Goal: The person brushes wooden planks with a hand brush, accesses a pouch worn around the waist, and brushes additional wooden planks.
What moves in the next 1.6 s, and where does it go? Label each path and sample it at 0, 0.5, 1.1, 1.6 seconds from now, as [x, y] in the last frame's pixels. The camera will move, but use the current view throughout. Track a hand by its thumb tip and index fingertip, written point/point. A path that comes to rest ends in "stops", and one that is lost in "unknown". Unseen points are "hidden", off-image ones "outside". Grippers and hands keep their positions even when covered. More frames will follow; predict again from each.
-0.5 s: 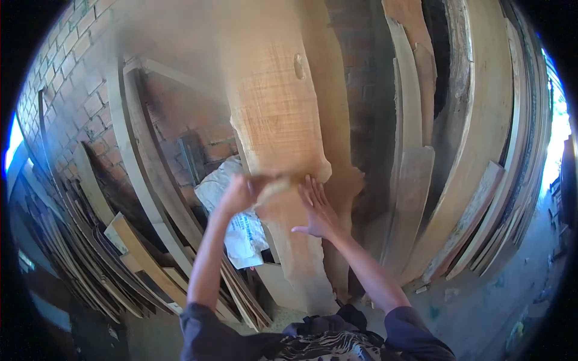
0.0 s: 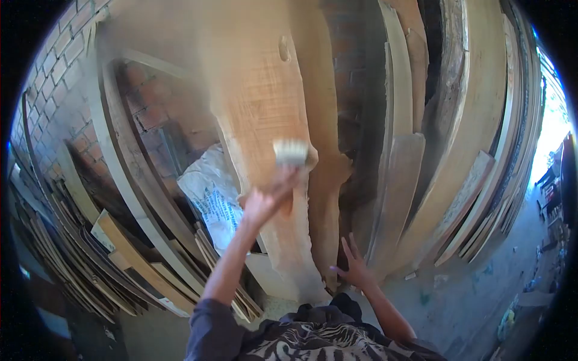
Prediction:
hand brush with pale bristles: [290, 161] [307, 289] [359, 303] [411, 321]
left hand: [276, 195]/[294, 177] [306, 289]/[310, 278] [301, 339]/[304, 333] [318, 348]/[321, 343]
right hand: [331, 269]/[344, 238] [303, 299]/[302, 281] [355, 306]/[355, 304] [412, 327]/[409, 325]

